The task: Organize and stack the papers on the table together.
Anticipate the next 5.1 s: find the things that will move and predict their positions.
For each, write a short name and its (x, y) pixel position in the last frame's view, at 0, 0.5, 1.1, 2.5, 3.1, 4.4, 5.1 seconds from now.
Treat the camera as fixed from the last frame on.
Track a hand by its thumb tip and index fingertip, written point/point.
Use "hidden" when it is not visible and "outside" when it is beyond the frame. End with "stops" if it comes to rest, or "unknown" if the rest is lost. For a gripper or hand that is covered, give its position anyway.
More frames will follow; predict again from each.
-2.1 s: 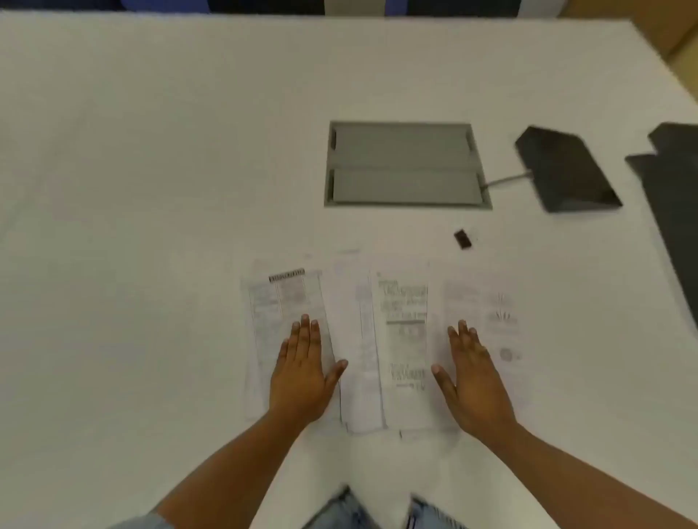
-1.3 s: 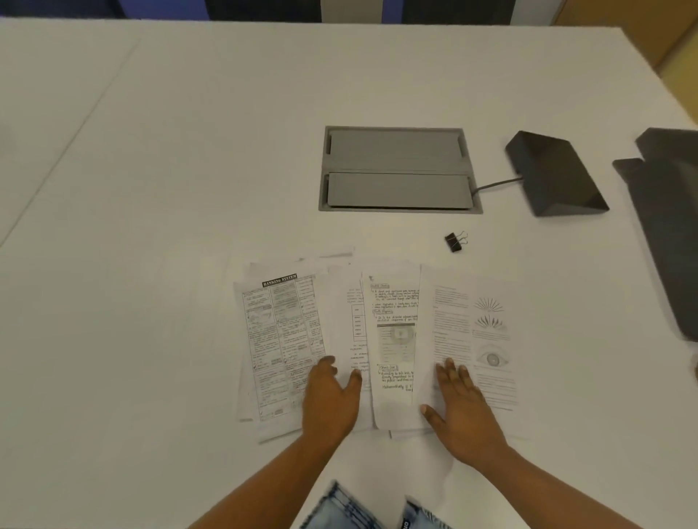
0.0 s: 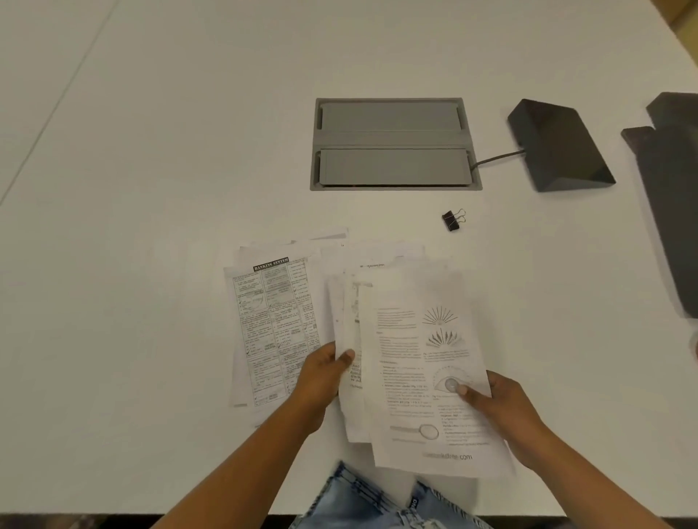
stack of printed white papers: (417, 365) (431, 361) (424, 350) (419, 353) (417, 355) (350, 336) (382, 278)
left hand: (355, 353)/(360, 344) (345, 358)/(350, 350) (332, 341)/(341, 334) (285, 358)/(237, 357) (274, 354)/(261, 362) (277, 334)/(284, 327) (342, 312)/(328, 282)
right hand: (453, 388)/(452, 378) (482, 375)/(481, 367) (472, 364)/(472, 357) (454, 377)/(454, 355) (455, 374)/(456, 356) (415, 350)/(405, 340) (422, 315)/(425, 293)

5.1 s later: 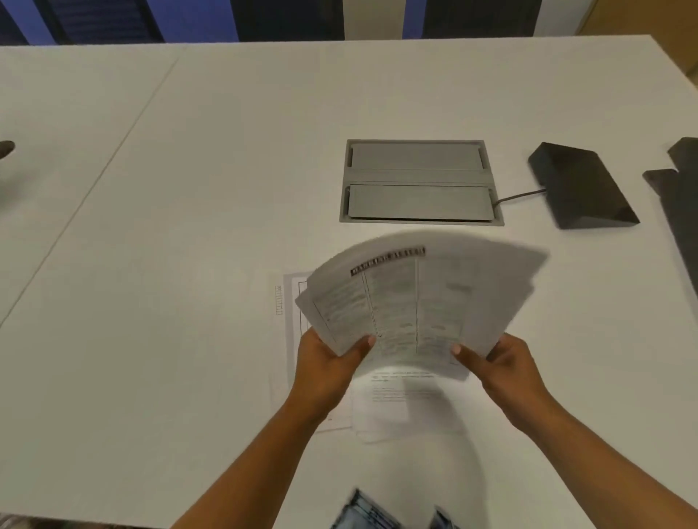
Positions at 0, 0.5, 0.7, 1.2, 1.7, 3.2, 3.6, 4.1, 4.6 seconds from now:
stack of printed white papers: (414, 305) (415, 327) (413, 355) (455, 376) (442, 375) (434, 367) (423, 360) (401, 339) (398, 328)
left hand: (373, 337)/(361, 308) (367, 329)/(370, 313) (362, 332)/(360, 314) (304, 366)/(259, 359) (297, 347)/(309, 358) (129, 357)/(133, 360) (193, 332)/(209, 329) (323, 345)/(327, 343) (362, 345)/(361, 323)
right hand: (449, 343)/(452, 322) (452, 354)/(446, 336) (467, 370)/(456, 359) (501, 401)/(493, 391) (496, 403)/(485, 384) (481, 385)/(472, 377) (471, 380)/(459, 370) (448, 374)/(436, 357) (454, 337)/(436, 337)

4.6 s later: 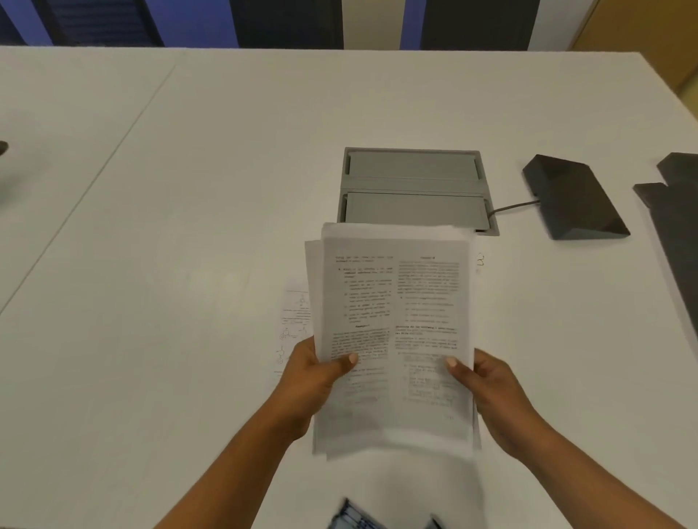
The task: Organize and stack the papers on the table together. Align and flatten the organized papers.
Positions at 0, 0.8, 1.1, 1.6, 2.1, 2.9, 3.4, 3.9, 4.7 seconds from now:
stack of printed white papers: (395, 338) (398, 323) (398, 318) (305, 350) (293, 362) (285, 341) (391, 323) (400, 318) (404, 343)
left hand: (359, 355)/(358, 332) (357, 326)/(354, 307) (345, 335)/(349, 325) (266, 364)/(272, 362) (252, 381)/(258, 374) (249, 358)/(256, 355) (307, 347)/(313, 335) (334, 339)/(339, 315) (351, 344)/(347, 320)
right hand: (451, 348)/(432, 347) (434, 353)/(431, 345) (439, 352)/(429, 343) (461, 384)/(485, 389) (451, 400)/(469, 396) (506, 376)/(507, 363) (451, 359)/(447, 342) (425, 373)/(431, 337) (421, 359)/(428, 326)

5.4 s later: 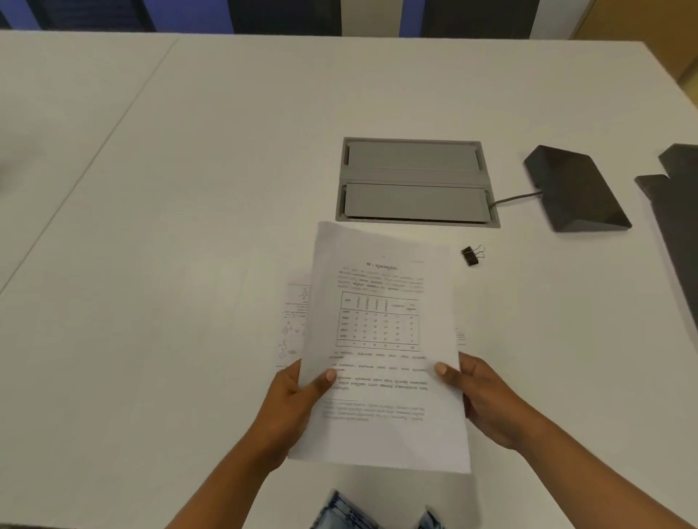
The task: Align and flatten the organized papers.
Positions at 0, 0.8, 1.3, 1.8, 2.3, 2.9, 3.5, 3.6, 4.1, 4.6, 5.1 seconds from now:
stack of printed white papers: (382, 351) (286, 325) (275, 343) (268, 352) (260, 342) (389, 318) (412, 290) (421, 291) (423, 329) (431, 335) (437, 378)
left hand: (333, 370)/(340, 359) (255, 366)/(260, 355) (243, 377)/(245, 370) (234, 388)/(240, 380) (226, 377)/(230, 368) (308, 350)/(314, 337) (362, 342)/(362, 307) (367, 340)/(366, 302) (383, 344)/(377, 322) (384, 339)/(371, 324) (358, 325)/(342, 321)
right hand: (435, 361)/(413, 355) (442, 381)/(458, 385) (401, 377)/(444, 370) (409, 379)/(452, 366) (459, 351)/(461, 345) (463, 336)/(452, 326) (462, 338)/(459, 312) (459, 333)/(460, 310) (439, 362)/(447, 326) (446, 360)/(449, 334) (481, 376)/(470, 362)

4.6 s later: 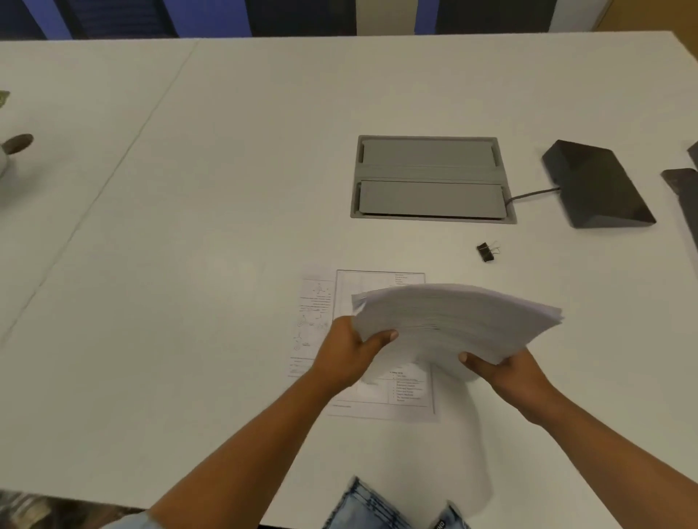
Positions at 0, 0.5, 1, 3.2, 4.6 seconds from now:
stack of printed white papers: (445, 327) (451, 371) (479, 371) (437, 367) (432, 296)
left hand: (398, 331)/(386, 317) (373, 317)/(357, 314) (339, 370)/(277, 349) (377, 329)/(378, 322) (396, 279)/(398, 262)
right hand: (460, 353)/(464, 327) (495, 369)/(484, 356) (519, 382)/(512, 367) (495, 340)/(499, 360) (465, 296)/(470, 269)

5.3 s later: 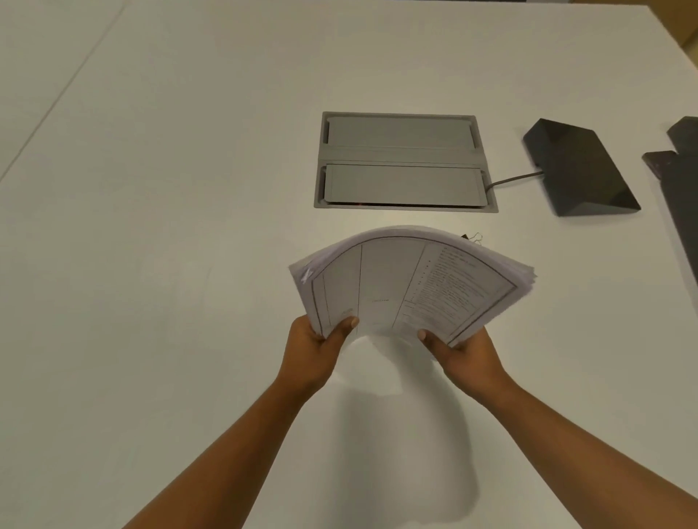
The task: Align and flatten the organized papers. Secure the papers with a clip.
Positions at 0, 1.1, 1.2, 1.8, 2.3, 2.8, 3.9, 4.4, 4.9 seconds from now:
stack of printed white papers: (406, 286) (390, 330) (395, 329) (388, 341) (385, 337) (382, 328) (384, 327) (385, 328) (389, 323)
black binder clip: (468, 238) (468, 238) (468, 238) (468, 238) (468, 238) (464, 240) (370, 228) (368, 236) (365, 238)
left hand: (355, 316)/(353, 305) (321, 265)/(325, 252) (331, 259)/(332, 245) (341, 263)/(335, 255) (335, 254)/(336, 250) (338, 250)/(339, 244) (339, 249)/(342, 243) (343, 251)/(347, 247) (348, 248)/(350, 243)
right hand: (421, 327)/(425, 304) (424, 378)/(418, 355) (429, 380)/(420, 356) (435, 381)/(426, 370) (460, 292)/(473, 298) (468, 240)/(471, 241) (378, 239)/(383, 226) (373, 239)/(372, 226) (369, 250)/(355, 212)

